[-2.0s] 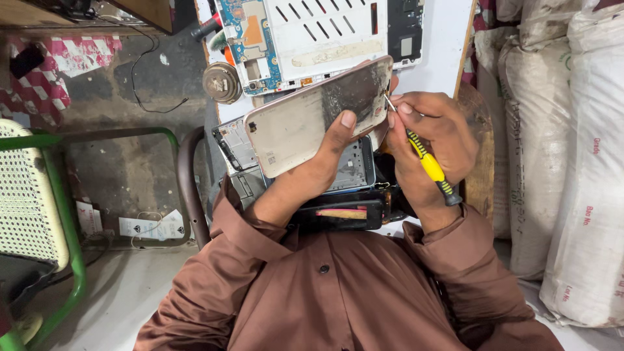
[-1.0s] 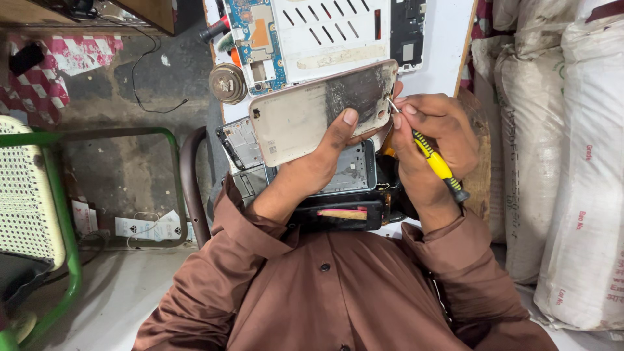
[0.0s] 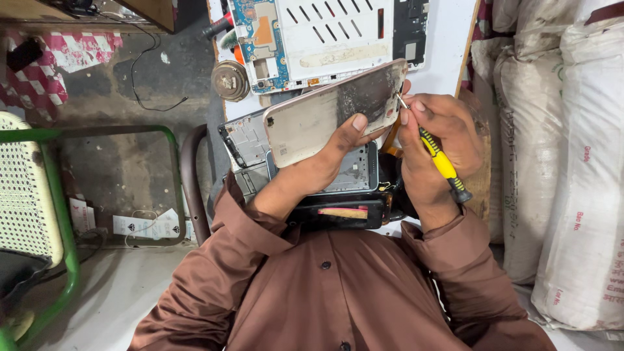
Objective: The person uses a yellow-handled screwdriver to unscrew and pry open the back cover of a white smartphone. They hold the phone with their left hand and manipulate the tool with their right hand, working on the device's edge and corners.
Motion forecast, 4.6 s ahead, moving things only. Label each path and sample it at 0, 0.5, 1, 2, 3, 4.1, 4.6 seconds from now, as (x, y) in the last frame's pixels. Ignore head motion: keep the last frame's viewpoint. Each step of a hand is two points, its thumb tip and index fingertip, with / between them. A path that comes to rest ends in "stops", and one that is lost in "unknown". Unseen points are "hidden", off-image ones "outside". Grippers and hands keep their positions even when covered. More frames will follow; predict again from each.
left hand: (360, 119)/(375, 94) (355, 115)/(373, 92) (359, 115)/(373, 95) (361, 119)/(368, 101) (358, 114)/(362, 100) (361, 119)/(368, 108) (359, 117)/(371, 103)

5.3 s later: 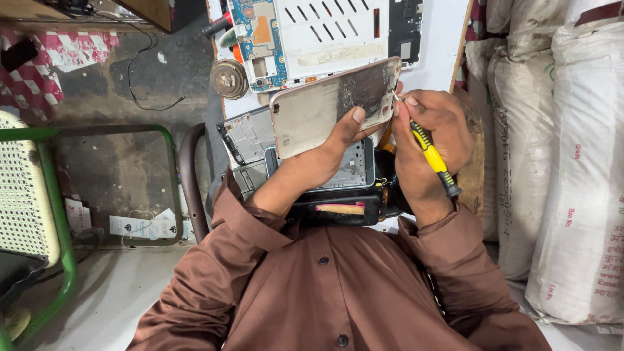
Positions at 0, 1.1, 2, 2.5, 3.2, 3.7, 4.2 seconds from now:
white smartphone back cover: (334, 106) (329, 106) (333, 111) (330, 113) (308, 107) (294, 108) (302, 105)
yellow-handled screwdriver: (430, 153) (428, 157) (436, 158) (450, 143) (438, 131) (450, 126) (455, 124)
left hand: (359, 114)/(367, 104) (354, 113)/(361, 91) (359, 119)/(361, 104) (354, 118)/(359, 97) (330, 112)/(329, 98) (320, 103)/(328, 86) (323, 98)/(327, 87)
right hand: (399, 104)/(410, 109) (396, 108)/(409, 113) (400, 109)/(416, 117) (397, 115)/(415, 117) (403, 112)/(393, 96) (459, 98)/(398, 95) (447, 92)/(405, 104)

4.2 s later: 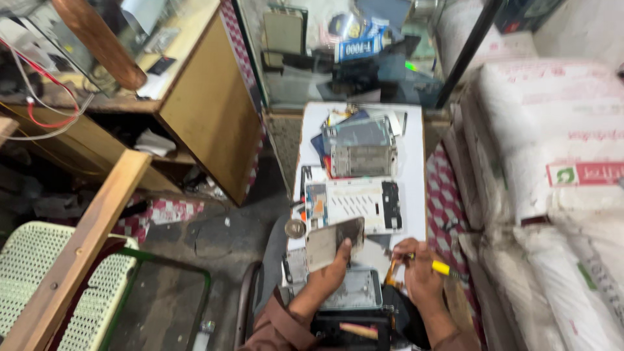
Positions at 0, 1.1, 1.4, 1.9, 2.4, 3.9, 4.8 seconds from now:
white smartphone back cover: (335, 243) (323, 239) (318, 237) (328, 240) (336, 245) (338, 242) (339, 239)
yellow-handled screwdriver: (435, 265) (438, 266) (436, 262) (407, 262) (396, 262) stops
left hand: (349, 239)/(351, 234) (335, 232)/(340, 224) (327, 234)/(334, 224) (349, 240)/(343, 222) (351, 241)/(352, 234) (349, 241)/(346, 232) (347, 239)/(344, 230)
right hand: (425, 244)/(401, 250) (426, 245)/(400, 248) (421, 246)/(406, 243) (382, 257)/(386, 245) (380, 253)/(381, 241) (381, 256)/(377, 250) (377, 254)/(374, 247)

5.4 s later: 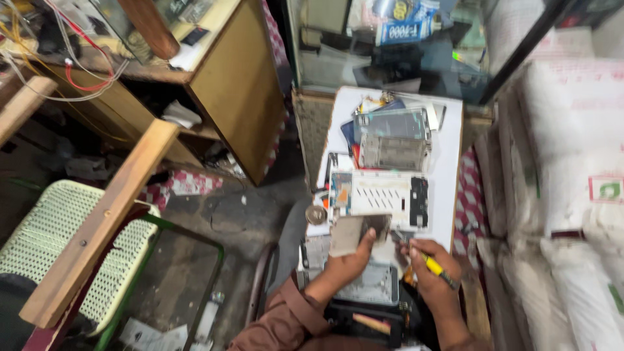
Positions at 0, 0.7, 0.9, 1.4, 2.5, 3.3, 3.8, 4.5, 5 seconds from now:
white smartphone back cover: (360, 234) (357, 237) (359, 235) (359, 239) (362, 239) (359, 241) (362, 242) (354, 235) (372, 244)
left hand: (373, 233)/(371, 227) (375, 234)/(371, 229) (375, 237)/(370, 230) (376, 238)/(373, 232) (378, 237)/(374, 230) (377, 240)/(373, 237) (378, 242)/(373, 236) (372, 236)/(367, 229) (393, 254)/(385, 235)

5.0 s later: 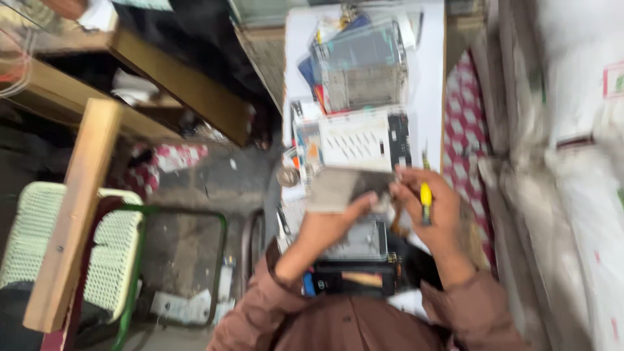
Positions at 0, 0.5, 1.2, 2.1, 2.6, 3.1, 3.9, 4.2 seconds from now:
white smartphone back cover: (349, 191) (372, 160) (375, 153) (369, 172) (353, 166) (354, 176) (336, 168) (335, 169)
yellow-handled screwdriver: (426, 190) (434, 180) (435, 173) (437, 189) (428, 192) (416, 194) (401, 203) (403, 205)
left hand: (372, 200)/(361, 180) (252, 205)/(242, 200) (265, 213)/(253, 201) (351, 164)/(343, 143) (336, 168)/(331, 155) (367, 181)/(370, 157) (350, 165)/(347, 143) (349, 165)/(347, 145)
right hand: (397, 189)/(401, 172) (410, 174)/(417, 159) (405, 148)/(415, 135) (413, 181)/(421, 161) (416, 189)/(414, 163) (397, 180)/(399, 169) (381, 186)/(382, 178) (382, 189)/(381, 181)

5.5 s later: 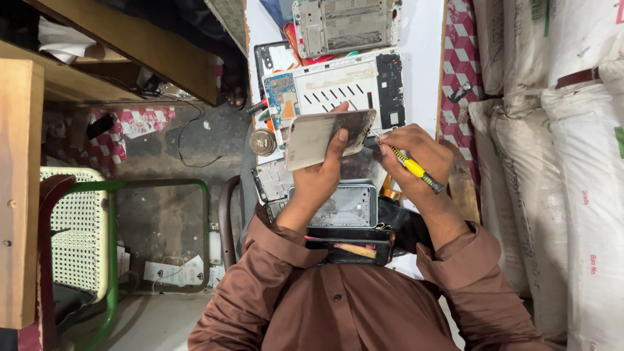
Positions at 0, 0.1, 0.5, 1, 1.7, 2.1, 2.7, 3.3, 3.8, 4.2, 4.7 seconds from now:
yellow-handled screwdriver: (409, 164) (407, 164) (407, 160) (412, 160) (418, 158) (414, 160) (417, 159) (422, 156) (417, 160) (416, 160) (407, 165)

